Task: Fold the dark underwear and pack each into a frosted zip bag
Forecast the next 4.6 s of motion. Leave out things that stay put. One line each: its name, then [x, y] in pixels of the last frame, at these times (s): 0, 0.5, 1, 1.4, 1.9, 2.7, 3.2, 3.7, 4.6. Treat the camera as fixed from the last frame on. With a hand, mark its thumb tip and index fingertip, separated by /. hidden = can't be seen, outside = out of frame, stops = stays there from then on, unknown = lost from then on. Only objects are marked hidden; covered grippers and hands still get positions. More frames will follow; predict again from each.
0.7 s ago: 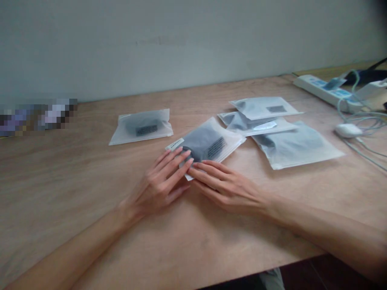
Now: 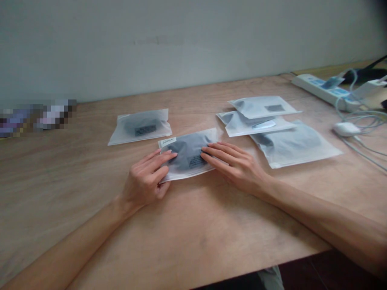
frosted zip bag with white label: [190, 154] [184, 150] [183, 149] [178, 153] [170, 157] [173, 156] [176, 154] [180, 152] [185, 151]
navy blue underwear: [188, 154] [183, 151] [182, 151] [177, 154] [170, 154] [174, 154] [176, 154] [179, 151] [183, 154]
left hand: [167, 174]/[168, 179] [174, 171]/[182, 168] [172, 168]/[173, 167] [175, 173]/[181, 174] [192, 182]/[199, 175] [182, 176]/[184, 176] [168, 177]/[169, 179] [152, 175]/[152, 181] [166, 175]/[172, 178]
right hand: [216, 165]/[202, 157] [215, 166]/[206, 164] [219, 163]/[218, 165] [218, 163]/[215, 167] [210, 176]/[203, 178] [217, 169]/[217, 180] [222, 167]/[219, 175] [227, 161]/[219, 167] [212, 187]/[199, 180]

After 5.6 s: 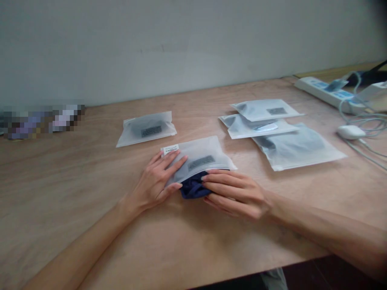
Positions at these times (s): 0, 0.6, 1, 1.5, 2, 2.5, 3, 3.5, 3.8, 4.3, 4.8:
frosted zip bag with white label: [197, 158] [189, 140] [192, 136] [193, 133] stops
navy blue underwear: [197, 179] [201, 170] [204, 216] [204, 197] [207, 187] [202, 182] [202, 179] [187, 174] [188, 173] [187, 172] [185, 170]
left hand: [183, 186]/[187, 158] [174, 169]/[184, 161] [176, 167]/[181, 156] [176, 170]/[180, 155] [184, 231]/[195, 202] [186, 203]/[186, 208] [178, 200]/[175, 206] [155, 184]/[138, 189] [154, 175]/[143, 179] [147, 163]/[144, 160] [139, 164]/[135, 160]
right hand: [213, 202]/[207, 201] [214, 184]/[205, 180] [219, 239]/[194, 204] [213, 203]/[201, 181] [228, 157]/[220, 141] [205, 216]/[199, 196] [234, 164]/[231, 145] [234, 154]/[235, 147] [228, 153]/[228, 134] [225, 149]/[228, 138] [235, 139]/[239, 138]

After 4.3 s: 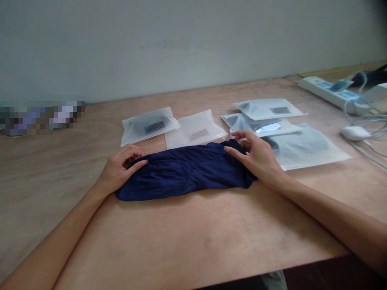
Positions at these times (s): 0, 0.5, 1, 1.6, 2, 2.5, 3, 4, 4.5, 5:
navy blue underwear: [187, 171] [186, 169] [192, 195] [197, 203] [196, 203] [194, 207] [195, 208] [198, 200] stops
left hand: [147, 161]/[144, 158] [139, 163]/[135, 158] [108, 210]/[134, 209] [172, 206]/[182, 186] [174, 208]/[185, 178] [171, 182]/[178, 168] [168, 187]/[183, 174] [171, 254]/[192, 188] [169, 249]/[191, 188] [169, 230]/[179, 206]
right hand: [227, 148]/[230, 137] [237, 138]/[241, 137] [285, 192]/[233, 174] [216, 176]/[208, 161] [212, 184]/[204, 156] [212, 188]/[198, 169] [212, 194]/[196, 171] [219, 219]/[199, 170] unknown

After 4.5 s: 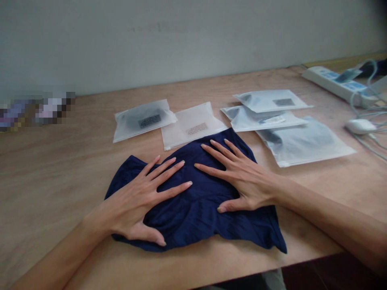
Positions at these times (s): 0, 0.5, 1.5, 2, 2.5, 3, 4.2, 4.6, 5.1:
navy blue underwear: [197, 197] [198, 196] [195, 188] [200, 181] [188, 169] [189, 168] [190, 168] [193, 176] [195, 171]
left hand: [167, 248]/[190, 186] [167, 229]/[177, 205] [145, 243]/[137, 230] [130, 193]/[137, 183] [133, 162]/[139, 157] [165, 192]/[181, 167] [167, 198]/[181, 173] [174, 206]/[190, 182] [169, 200]/[185, 177]

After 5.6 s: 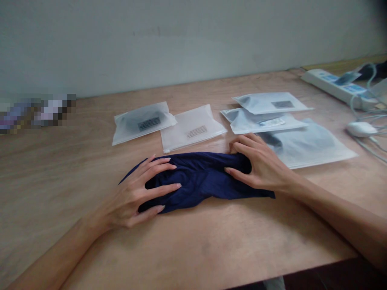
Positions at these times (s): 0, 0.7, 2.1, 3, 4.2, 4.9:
navy blue underwear: [200, 178] [213, 174] [194, 211] [197, 200] [202, 180] [202, 179]
left hand: [161, 201]/[181, 188] [157, 210]/[174, 192] [161, 248]/[182, 198] [175, 246]/[193, 213] [173, 230]/[191, 201] [174, 239]/[190, 197]
right hand: [228, 167]/[236, 161] [241, 149]/[227, 152] [244, 205]/[203, 175] [222, 225]/[200, 218] [220, 177]/[211, 151] [228, 192]/[223, 165]

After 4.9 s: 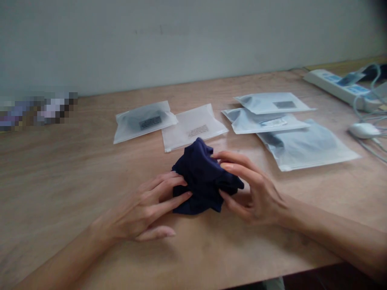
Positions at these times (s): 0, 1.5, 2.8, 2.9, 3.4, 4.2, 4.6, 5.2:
frosted zip bag with white label: [193, 127] [193, 127] [187, 147] [187, 148] [195, 151] [204, 153] [203, 159] [203, 163]
navy blue underwear: [203, 178] [202, 174] [198, 196] [196, 201] [195, 213] [197, 194] [208, 182] [207, 174]
left hand: [175, 237]/[190, 195] [174, 230]/[194, 194] [162, 175]/[170, 170] [161, 175]/[169, 172] [161, 182]/[172, 175] [169, 188]/[181, 181] [170, 203]/[182, 199] [165, 213]/[185, 206]
right hand: [228, 191]/[224, 164] [219, 187]/[209, 174] [222, 201]/[202, 194] [221, 207]/[201, 199] [218, 228]/[197, 219] [221, 187]/[205, 181] [229, 180]/[214, 168] [226, 181]/[205, 168]

